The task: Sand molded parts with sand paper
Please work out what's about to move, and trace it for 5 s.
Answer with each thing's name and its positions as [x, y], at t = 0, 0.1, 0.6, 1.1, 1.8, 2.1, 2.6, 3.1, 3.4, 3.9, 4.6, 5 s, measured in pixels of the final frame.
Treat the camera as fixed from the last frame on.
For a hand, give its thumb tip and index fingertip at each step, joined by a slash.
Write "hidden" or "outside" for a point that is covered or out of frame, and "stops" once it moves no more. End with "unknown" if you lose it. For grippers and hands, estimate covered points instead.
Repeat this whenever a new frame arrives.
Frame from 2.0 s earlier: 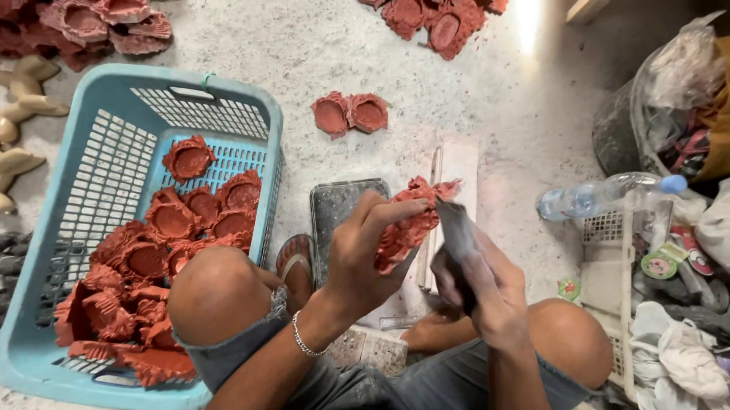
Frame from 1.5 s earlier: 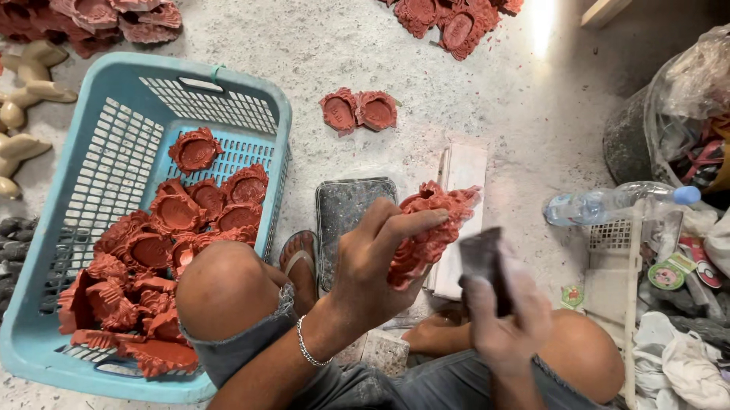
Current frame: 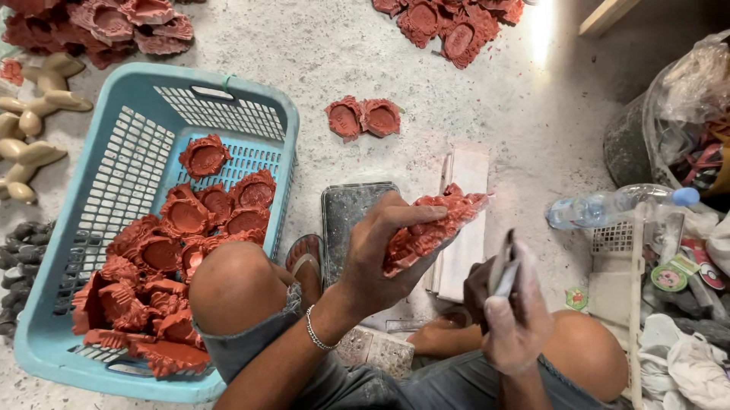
red molded part: [431, 228] [432, 227] [427, 218] [441, 221] [432, 219] [431, 226] [409, 193] [414, 202] [421, 220] [423, 221] [418, 216] [410, 207]
folded dark gray sandpaper: [503, 273] [477, 277] [454, 238] [559, 235] [476, 249] [472, 243] [469, 242] [463, 252] [457, 243] [475, 240] [458, 236] [454, 235]
left hand: [444, 240]/[435, 215] [442, 240]/[436, 214] [421, 233]/[437, 200] [454, 234]/[452, 202] [446, 237]/[435, 206] [451, 241]/[443, 209] [427, 206]/[414, 175] [425, 215]/[418, 184] [432, 230]/[436, 201] [434, 234]/[436, 202] [416, 231]/[428, 195] [422, 214]/[423, 188]
right hand: [495, 300]/[508, 245] [478, 303]/[490, 257] [462, 255]/[459, 215] [577, 255]/[517, 229] [488, 271]/[467, 221] [486, 261]/[460, 232] [482, 256]/[478, 228] [461, 288]/[469, 237] [468, 264]/[449, 224] [474, 252]/[477, 244] [463, 249]/[469, 237] [461, 246]/[461, 240]

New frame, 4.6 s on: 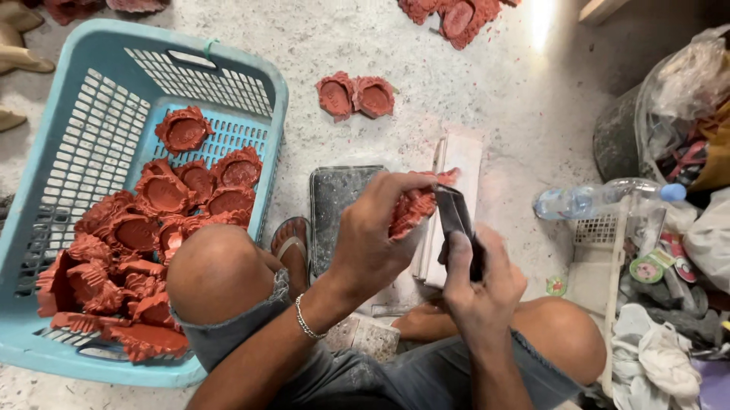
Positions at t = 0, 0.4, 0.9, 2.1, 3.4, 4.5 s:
red molded part: [417, 204] [411, 195] [421, 200] [395, 176] [413, 204] [409, 202]
folded dark gray sandpaper: [457, 225] [454, 225] [472, 243] [479, 242] [443, 225] [440, 216]
left hand: [414, 220]/[429, 182] [422, 202]/[426, 175] [428, 210]/[424, 184] [404, 185]/[402, 159] [420, 219]/[425, 184] [425, 214]/[419, 179]
right hand: [462, 240]/[468, 227] [460, 237]/[460, 230] [467, 253]/[465, 256] [477, 248]/[467, 262] [434, 243]/[442, 197] [439, 246]/[436, 222]

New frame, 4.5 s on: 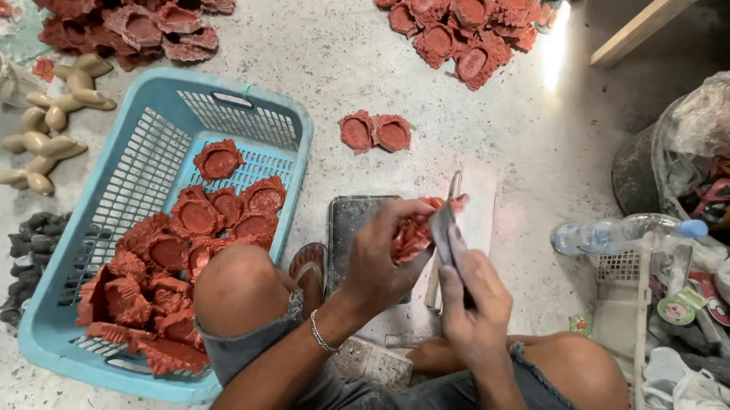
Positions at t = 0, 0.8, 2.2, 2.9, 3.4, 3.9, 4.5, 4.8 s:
red molded part: [417, 230] [424, 231] [402, 210] [417, 223] [420, 222] [431, 231] stops
folded dark gray sandpaper: [447, 245] [448, 233] [483, 250] [449, 249] [450, 249] [520, 283] [461, 258] [463, 251]
left hand: [432, 242]/[426, 210] [437, 238]/[427, 214] [400, 221]/[403, 194] [415, 237]/[421, 204] [421, 231]/[422, 204] [427, 249]/[433, 218] [449, 259]/[443, 222] [443, 244]/[446, 213]
right hand: [445, 272]/[443, 250] [450, 255]/[448, 215] [480, 269]/[502, 236] [448, 263]/[467, 239] [448, 263]/[464, 239] [525, 293]/[526, 282] [471, 260]/[459, 276] [469, 258]/[453, 270]

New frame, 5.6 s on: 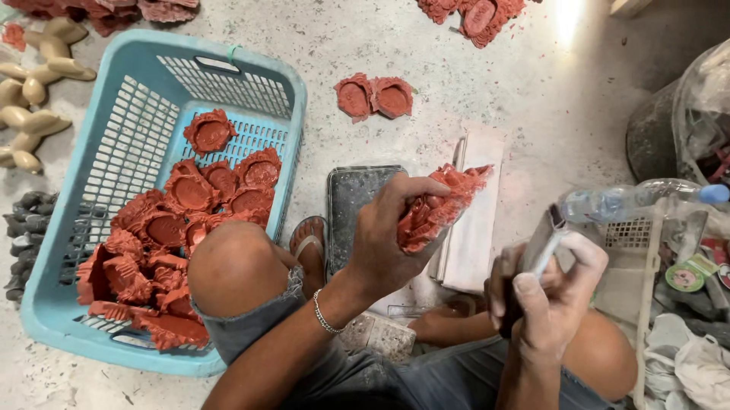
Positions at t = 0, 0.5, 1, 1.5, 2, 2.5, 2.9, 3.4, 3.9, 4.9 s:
red molded part: [441, 206] [428, 197] [433, 197] [439, 204] [444, 212] [442, 204] [442, 206] [441, 204] [427, 186] [434, 198]
folded dark gray sandpaper: [537, 256] [457, 237] [498, 277] [443, 255] [439, 239] [440, 232] [438, 231] [439, 230] [518, 269] [525, 257]
left hand: [445, 218]/[439, 192] [434, 207]/[430, 178] [438, 213]/[427, 183] [445, 221]/[439, 191] [429, 230]/[444, 201] [441, 213]/[440, 191] [431, 228]/[440, 195] [436, 218]/[441, 190] [446, 201]/[424, 170] [447, 211]/[437, 180]
right hand: [524, 278]/[555, 247] [452, 257]/[462, 222] [485, 312]/[518, 271] [449, 288]/[451, 242] [450, 272]/[445, 225] [451, 264]/[444, 220] [451, 258]/[441, 213] [452, 254]/[438, 210] [537, 295]/[501, 302] [506, 275]/[519, 250]

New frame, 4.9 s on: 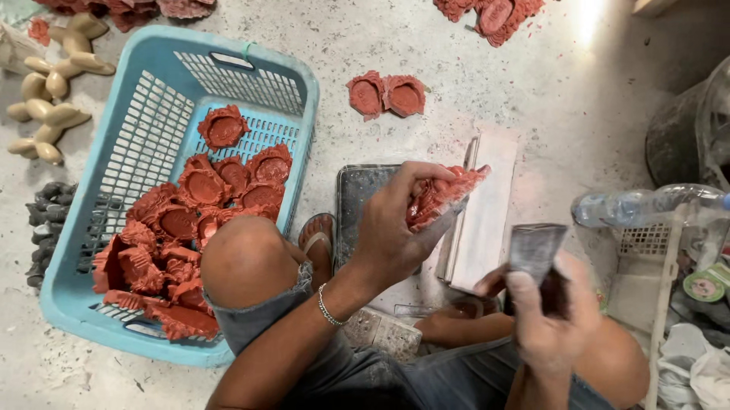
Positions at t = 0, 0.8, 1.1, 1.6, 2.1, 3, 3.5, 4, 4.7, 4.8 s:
red molded part: [443, 197] [438, 214] [442, 200] [441, 193] [444, 227] [435, 196] [451, 230] [468, 220] [450, 214] [448, 214]
folded dark gray sandpaper: [534, 260] [465, 212] [472, 219] [474, 234] [474, 226] [519, 251] [511, 227] [554, 222] [490, 230] [490, 222]
left hand: [455, 210]/[447, 179] [431, 225]/[442, 189] [433, 226]/[453, 175] [452, 207]/[442, 181] [447, 241]/[451, 204] [445, 210]/[436, 177] [450, 246]/[451, 191] [473, 231]/[447, 215] [447, 231]/[440, 227] [440, 230]/[442, 226]
right hand: [514, 278]/[528, 253] [465, 222]/[465, 235] [471, 230]/[470, 252] [471, 246]/[479, 264] [472, 242]/[477, 261] [503, 260]/[507, 261] [477, 233]/[484, 220] [519, 230]/[517, 228] [488, 239]/[500, 234] [491, 229]/[497, 234]

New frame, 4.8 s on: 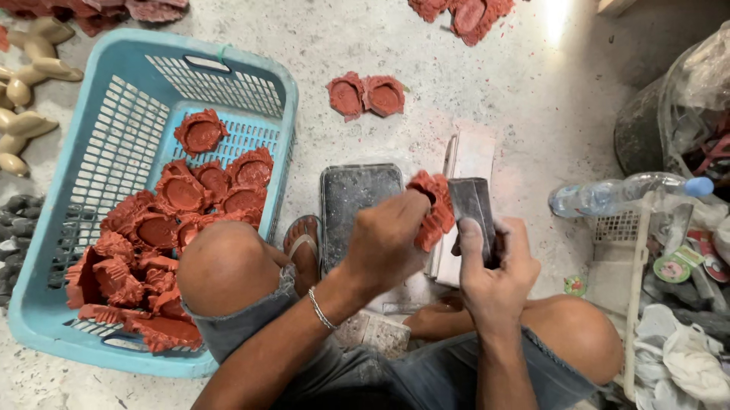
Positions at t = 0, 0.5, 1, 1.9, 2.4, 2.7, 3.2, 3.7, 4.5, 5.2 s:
red molded part: [432, 208] [428, 214] [418, 189] [426, 191] [419, 184] [416, 183] [417, 189] [414, 183] [423, 197] [419, 186]
folded dark gray sandpaper: [472, 214] [464, 219] [504, 234] [480, 211] [451, 202] [450, 193] [452, 195] [448, 201] [460, 202] [450, 200]
left hand: [425, 224]/[427, 220] [420, 223]/[417, 226] [420, 204]/[396, 216] [417, 205]/[413, 205] [406, 211]/[407, 203] [408, 200]/[410, 198] [413, 206]/[410, 201] [413, 201]/[406, 194] [420, 218]/[417, 209] [422, 203]/[411, 197]
right hand: [474, 221]/[480, 226] [464, 228]/[469, 228] [505, 241]/[496, 253] [477, 233]/[501, 210] [448, 229]/[448, 191] [450, 219]/[451, 180] [453, 220]/[451, 181] [442, 228]/[443, 194] [457, 226]/[452, 193] [448, 222]/[448, 189]

